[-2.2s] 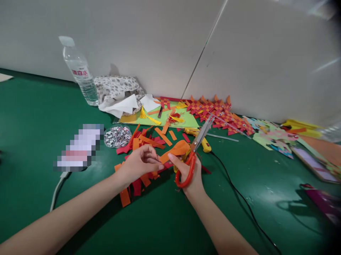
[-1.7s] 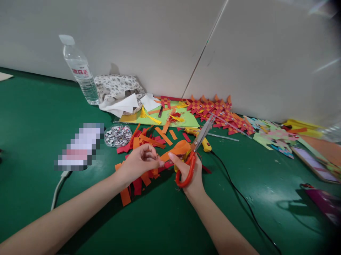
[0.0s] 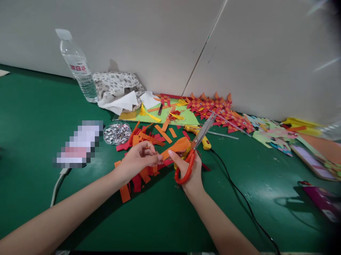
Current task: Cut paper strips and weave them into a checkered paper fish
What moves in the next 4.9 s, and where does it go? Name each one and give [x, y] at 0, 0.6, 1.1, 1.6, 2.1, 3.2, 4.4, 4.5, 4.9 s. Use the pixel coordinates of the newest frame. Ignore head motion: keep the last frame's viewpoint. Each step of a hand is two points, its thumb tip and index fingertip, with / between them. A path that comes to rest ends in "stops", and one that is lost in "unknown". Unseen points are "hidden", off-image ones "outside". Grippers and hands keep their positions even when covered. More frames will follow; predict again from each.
scissors with red and yellow handles: [192, 147] [191, 147] [191, 147] [200, 144] [203, 143] [194, 144] [183, 148] stops
orange paper strip: [174, 149] [174, 149] [173, 149] [173, 152] [171, 150] [159, 144] [168, 168] [168, 166] [159, 149]
left hand: [165, 157]/[153, 154] [165, 157]/[153, 154] [164, 157]/[154, 153] [166, 162]/[154, 155] [162, 158]/[151, 152] [146, 134]/[135, 136] [160, 151]/[148, 149] [160, 152]/[147, 150] [151, 140]/[138, 141]
right hand: [171, 151]/[177, 149] [171, 150]/[179, 150] [171, 150]/[177, 150] [179, 146]/[188, 149] [183, 145]/[193, 147] [172, 152]/[183, 151] [164, 159]/[175, 157] [161, 164]/[174, 157] [163, 158]/[173, 156]

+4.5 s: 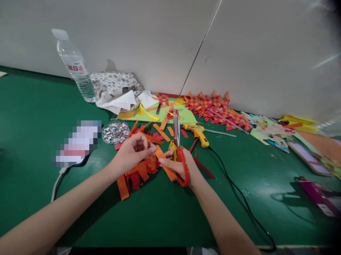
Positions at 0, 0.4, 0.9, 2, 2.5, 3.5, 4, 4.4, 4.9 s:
scissors with red and yellow handles: [177, 147] [177, 145] [183, 145] [183, 148] [192, 145] [194, 143] [195, 143] [187, 147] [180, 148]
orange paper strip: [166, 163] [157, 147] [156, 142] [152, 161] [161, 163] [165, 161] [165, 160] [156, 141] [156, 141]
left hand: [158, 149]/[145, 148] [148, 138]/[136, 139] [144, 134]/[133, 136] [154, 150]/[155, 150] [161, 152]/[161, 157] [164, 172]/[159, 175] [165, 172]/[161, 174] [161, 151]/[153, 151] [162, 153]/[153, 153]
right hand: [159, 161]/[172, 155] [161, 155]/[171, 154] [165, 151]/[174, 151] [165, 151]/[173, 155] [170, 150]/[180, 151] [172, 148]/[182, 149] [173, 147]/[182, 149] [165, 153]/[177, 152] [159, 158]/[171, 155]

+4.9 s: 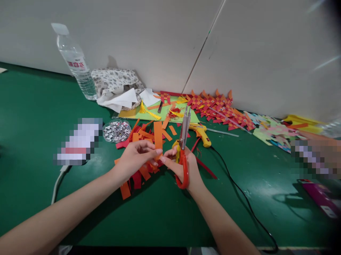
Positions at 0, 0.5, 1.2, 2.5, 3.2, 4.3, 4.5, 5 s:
scissors with red and yellow handles: [182, 148] [186, 146] [187, 145] [170, 149] stops
orange paper strip: [158, 140] [160, 140] [161, 137] [137, 122] [140, 122] [142, 123] [142, 123] [146, 126]
left hand: [164, 152]/[155, 152] [160, 145]/[157, 153] [163, 155]/[159, 151] [153, 137]/[144, 139] [154, 140]/[148, 140] [154, 140]/[146, 139] [154, 140]/[147, 138] [157, 144]/[150, 142]
right hand: [162, 158]/[174, 154] [164, 156]/[176, 153] [164, 156]/[178, 152] [162, 160]/[173, 155] [159, 161]/[172, 157] [159, 161]/[176, 163] [159, 161]/[175, 162] [160, 161]/[174, 160]

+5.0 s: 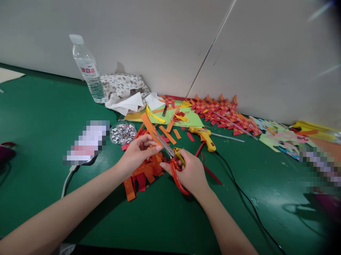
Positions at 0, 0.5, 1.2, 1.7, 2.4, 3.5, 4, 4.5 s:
scissors with red and yellow handles: [173, 154] [173, 155] [173, 155] [186, 150] [185, 151] [174, 155] stops
orange paper strip: [152, 130] [152, 130] [149, 132] [165, 142] [163, 147] [152, 137] stops
left hand: [163, 147]/[155, 146] [163, 147]/[157, 145] [163, 148]/[158, 146] [169, 160]/[162, 153] [169, 159]/[162, 158] [159, 144]/[155, 146] [160, 146]/[154, 146] [160, 147]/[154, 146]
right hand: [164, 164]/[178, 164] [163, 164]/[181, 165] [163, 164]/[177, 161] [168, 159]/[178, 155] [166, 164]/[177, 157] [165, 166]/[178, 162] [164, 166]/[180, 165] [163, 165]/[179, 165]

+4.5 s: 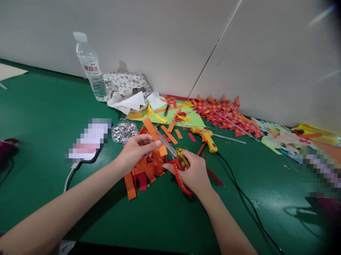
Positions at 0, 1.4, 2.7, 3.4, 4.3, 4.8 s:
orange paper strip: [155, 137] [159, 141] [160, 144] stops
left hand: [163, 147]/[156, 146] [161, 139]/[155, 142] [160, 140]/[155, 144] [161, 140]/[157, 145] stops

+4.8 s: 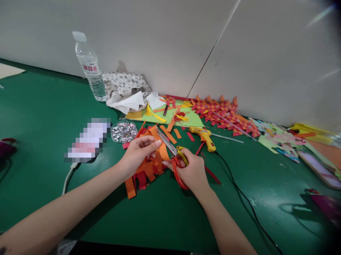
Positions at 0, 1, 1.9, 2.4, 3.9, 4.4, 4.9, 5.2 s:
scissors with red and yellow handles: [175, 153] [188, 149] [203, 151] [180, 136] [177, 131] [191, 148] [196, 149] [198, 148]
orange paper strip: [160, 143] [160, 152] [151, 158] hidden hidden hidden hidden hidden
orange paper strip: hidden hidden hidden hidden [162, 139] [166, 137] [167, 161] [173, 167]
left hand: [162, 141]/[158, 147] [160, 149]/[158, 138] [155, 142]/[156, 140] [165, 147]/[165, 147] [161, 138]/[163, 146] [162, 157]/[173, 153] [165, 161]/[169, 165] [171, 176]/[159, 184]
right hand: [165, 162]/[181, 162] [173, 156]/[181, 151] [206, 161]/[207, 160] [169, 156]/[178, 147] [162, 147]/[172, 142] [172, 159]/[182, 156] [176, 162]/[186, 159] [181, 156]/[187, 158]

